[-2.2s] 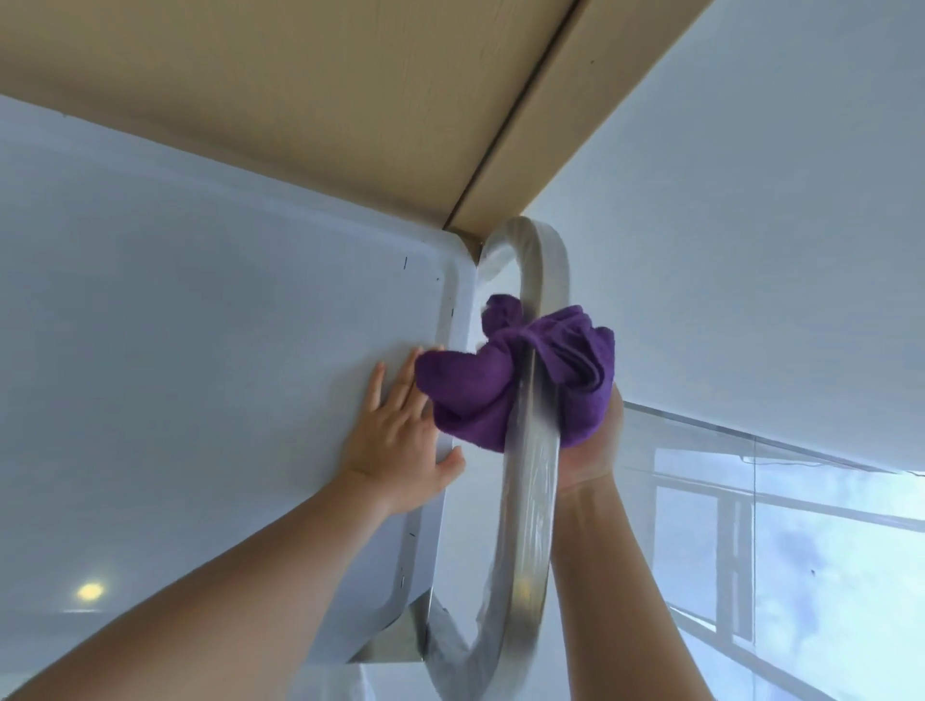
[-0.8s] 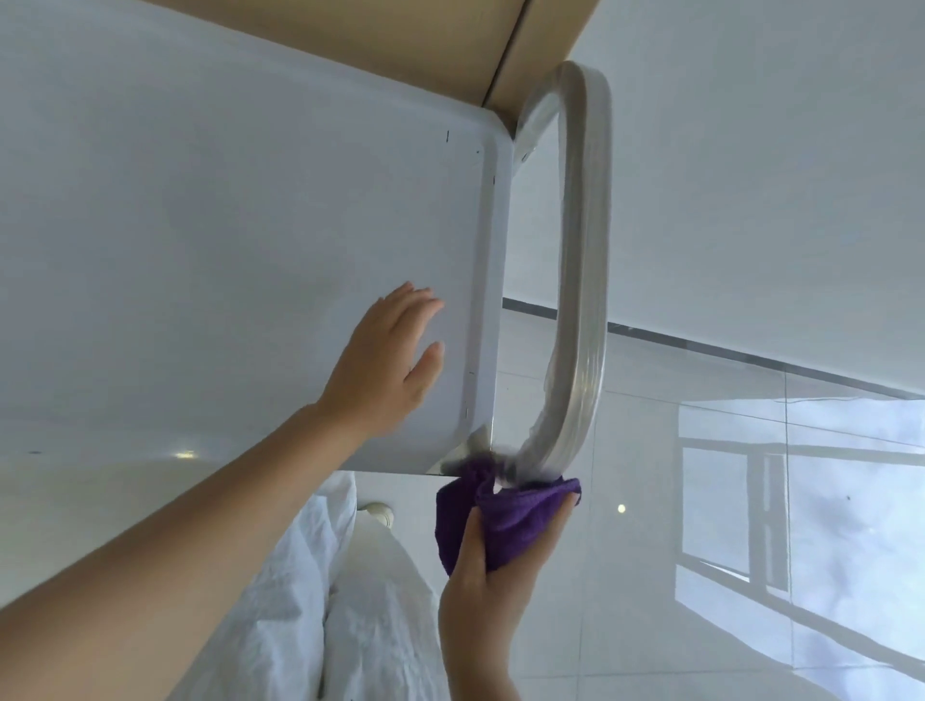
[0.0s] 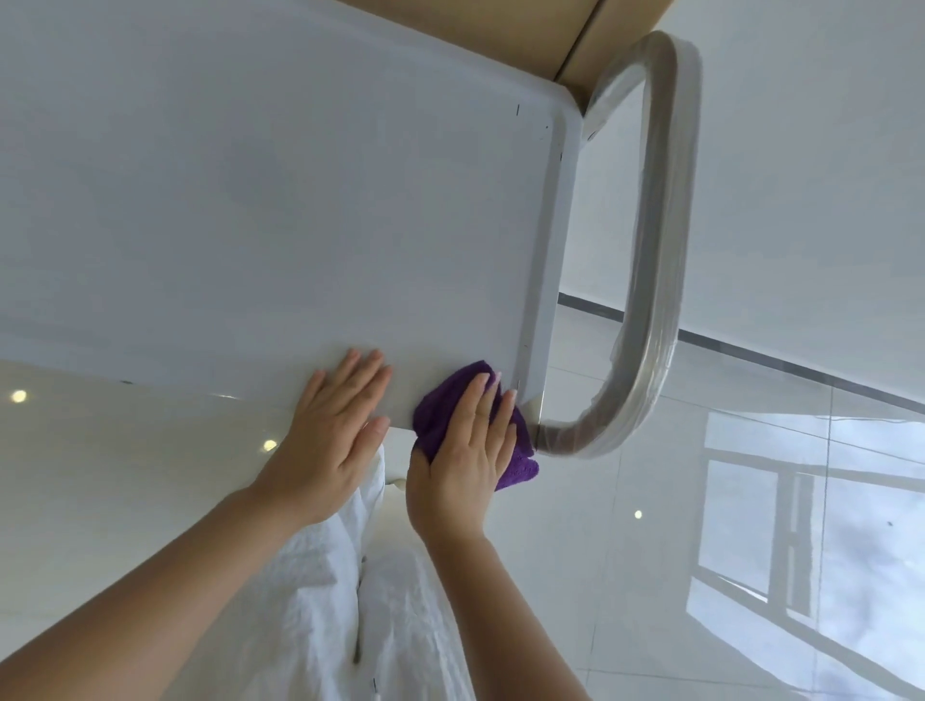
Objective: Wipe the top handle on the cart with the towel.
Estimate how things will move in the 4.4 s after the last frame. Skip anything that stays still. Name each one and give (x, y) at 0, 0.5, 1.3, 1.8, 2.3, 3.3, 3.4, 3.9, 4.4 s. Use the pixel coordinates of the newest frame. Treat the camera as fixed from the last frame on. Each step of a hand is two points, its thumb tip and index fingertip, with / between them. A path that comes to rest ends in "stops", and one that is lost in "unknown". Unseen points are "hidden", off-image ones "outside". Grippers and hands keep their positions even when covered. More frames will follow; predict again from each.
purple towel: (470, 423) (462, 471) (424, 520) (468, 496) (480, 499) (200, 493) (171, 493) (282, 405) (176, 421)
left hand: (391, 407)/(387, 361) (394, 419)/(382, 358) (404, 433)/(404, 391) (445, 426)/(461, 414) (414, 451)/(449, 403) (110, 499)/(139, 416) (98, 497)/(124, 423) (103, 434)/(60, 347) (70, 451)/(52, 370)
right hand: (432, 443)/(492, 368) (438, 496)/(442, 425) (422, 545)/(399, 480) (471, 519)/(461, 463) (481, 518)/(478, 478) (206, 511)/(196, 478) (182, 512)/(167, 476) (254, 430)/(300, 354) (167, 469)/(159, 387)

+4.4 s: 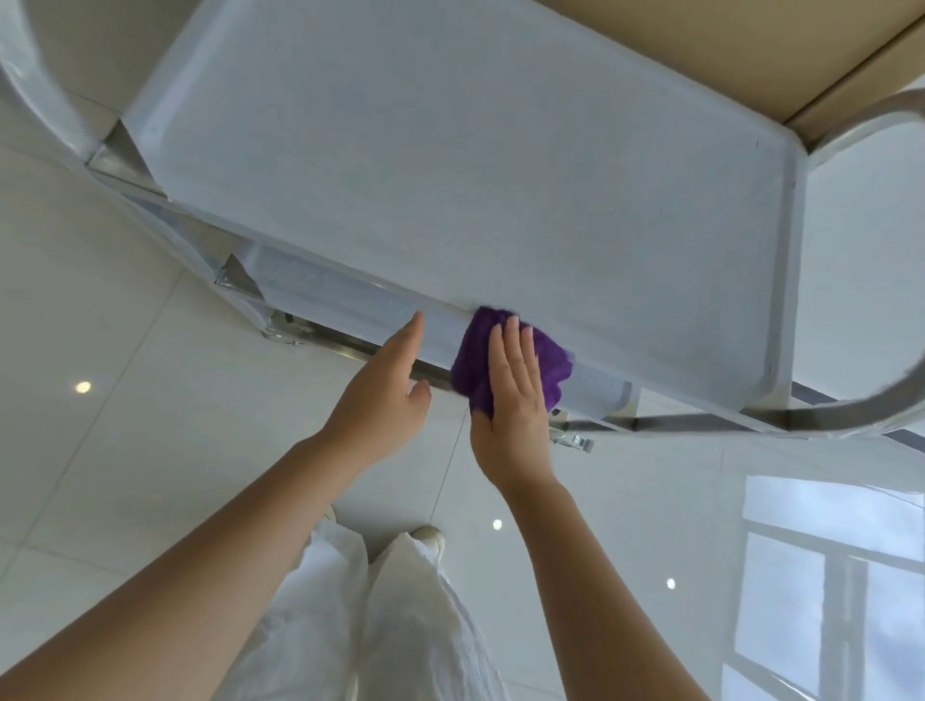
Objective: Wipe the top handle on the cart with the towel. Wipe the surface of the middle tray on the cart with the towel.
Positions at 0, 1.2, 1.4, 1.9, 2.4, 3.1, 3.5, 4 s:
purple towel: (509, 361) (324, 284) (288, 285) (258, 299) (264, 284) (261, 267) (266, 249) (273, 218)
left hand: (424, 375)/(420, 306) (288, 306)/(285, 292) (260, 316)/(252, 304) (244, 312)/(232, 307) (245, 291)/(239, 282) (230, 277)/(226, 284) (236, 252)/(232, 255) (252, 244)/(246, 232)
right hand: (491, 403)/(500, 330) (332, 293)/(323, 269) (257, 310)/(249, 262) (232, 325)/(226, 284) (238, 303)/(236, 261) (239, 269)/(219, 245) (245, 243)/(226, 217) (246, 214)/(247, 198)

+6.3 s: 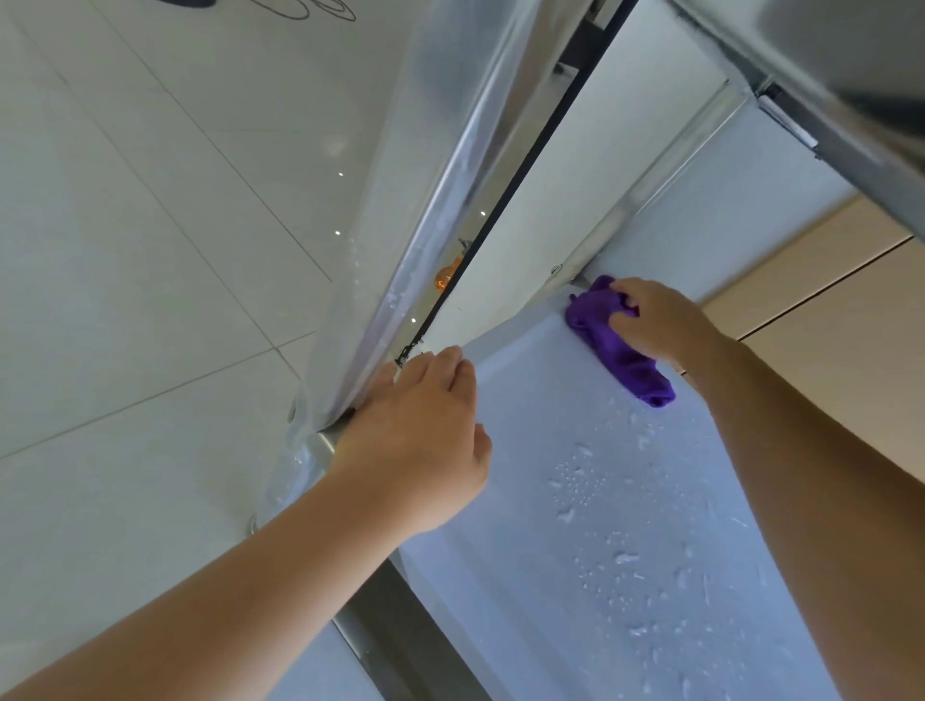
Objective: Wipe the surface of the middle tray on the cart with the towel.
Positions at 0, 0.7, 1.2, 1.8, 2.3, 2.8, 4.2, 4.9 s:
purple towel: (614, 340) (610, 357) (609, 351) (606, 363) (581, 407) (547, 471) (540, 633) (593, 597)
left hand: (483, 404)/(472, 344) (480, 403)/(469, 369) (489, 400)/(474, 360) (477, 406)/(465, 364) (481, 415)/(478, 409) (504, 418)/(468, 444) (557, 504)/(502, 447) (534, 502)/(481, 458)
right hand: (618, 305)/(616, 285) (586, 289)/(599, 313) (594, 325)/(616, 296) (615, 336)/(677, 337) (584, 376)/(653, 375) (534, 427)/(622, 416) (558, 527)/(592, 470) (535, 550)/(583, 496)

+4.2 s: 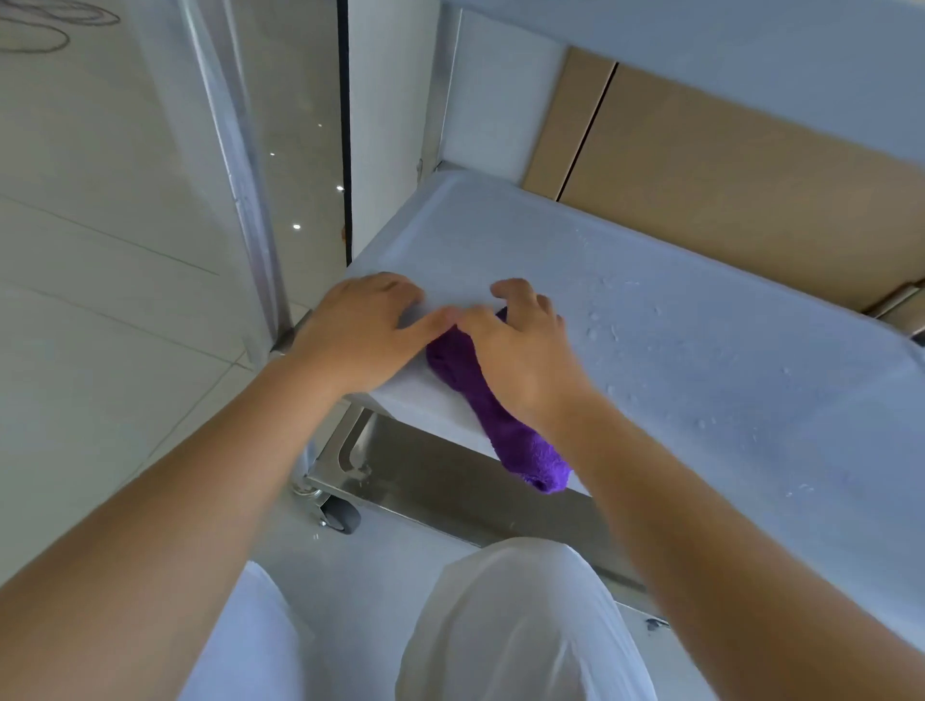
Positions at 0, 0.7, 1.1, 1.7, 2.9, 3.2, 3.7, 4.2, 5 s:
purple towel: (491, 397) (520, 362) (554, 397) (586, 389) (572, 277) (562, 257) (568, 234) (577, 244) (623, 259)
left hand: (454, 307)/(423, 308) (449, 321)/(413, 325) (435, 322)/(419, 313) (521, 338)/(523, 344) (554, 309)/(536, 266) (556, 308)/(535, 263) (557, 307)/(537, 275) (558, 303)/(538, 272) (559, 305)/(539, 286)
right hand: (462, 321)/(482, 282) (462, 349)/(489, 307) (546, 418)/(507, 363) (557, 368)/(539, 338) (568, 272)/(556, 253) (563, 250)/(555, 233) (573, 249)/(561, 225) (562, 220)/(553, 212) (598, 208)/(625, 228)

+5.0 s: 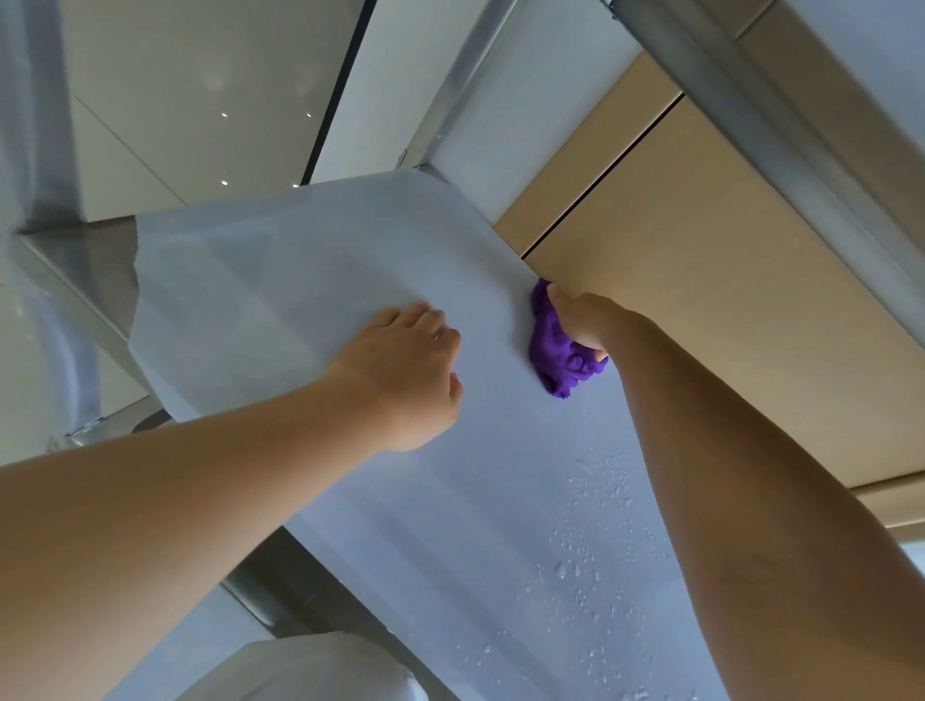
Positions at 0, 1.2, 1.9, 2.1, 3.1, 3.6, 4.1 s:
purple towel: (559, 347) (561, 362) (544, 405) (534, 426) (450, 534) (449, 583) (500, 587)
left hand: (460, 355)/(453, 327) (457, 356)/(455, 321) (501, 420)/(496, 364) (519, 446)/(496, 379) (495, 424)/(491, 369) (495, 431)/(491, 382) (512, 472)/(532, 449)
right hand: (555, 282)/(575, 317) (559, 341)/(573, 322) (545, 384)/(561, 364) (531, 404)/(553, 380) (414, 527)/(508, 454) (440, 590)/(485, 466) (421, 525)/(531, 480)

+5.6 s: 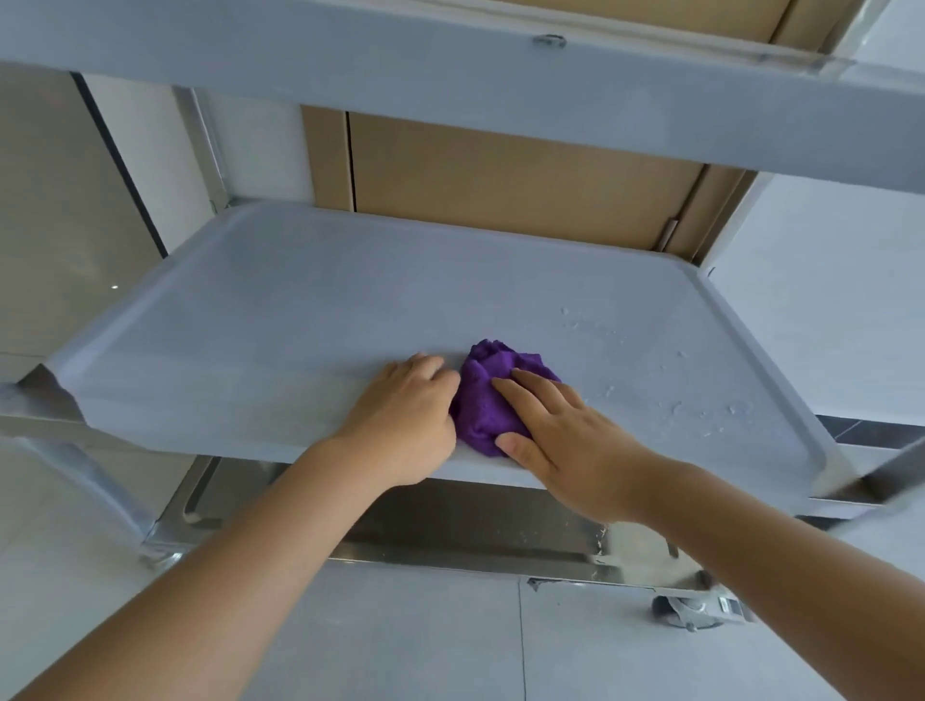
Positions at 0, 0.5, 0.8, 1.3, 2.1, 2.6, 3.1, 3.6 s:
purple towel: (499, 396) (517, 404) (514, 397) (522, 383) (507, 306) (499, 269) (508, 258) (529, 263)
left hand: (439, 398)/(450, 381) (486, 383)/(480, 335) (446, 375)/(452, 373) (463, 358)/(463, 371) (484, 309)/(462, 303) (487, 310)/(461, 290) (486, 306)/(462, 298) (487, 307)/(464, 297)
right hand: (499, 433)/(490, 372) (521, 398)/(505, 381) (482, 401)/(480, 369) (526, 395)/(489, 352) (510, 311)/(489, 284) (497, 264)/(487, 248) (483, 248)/(495, 251) (499, 231)/(534, 254)

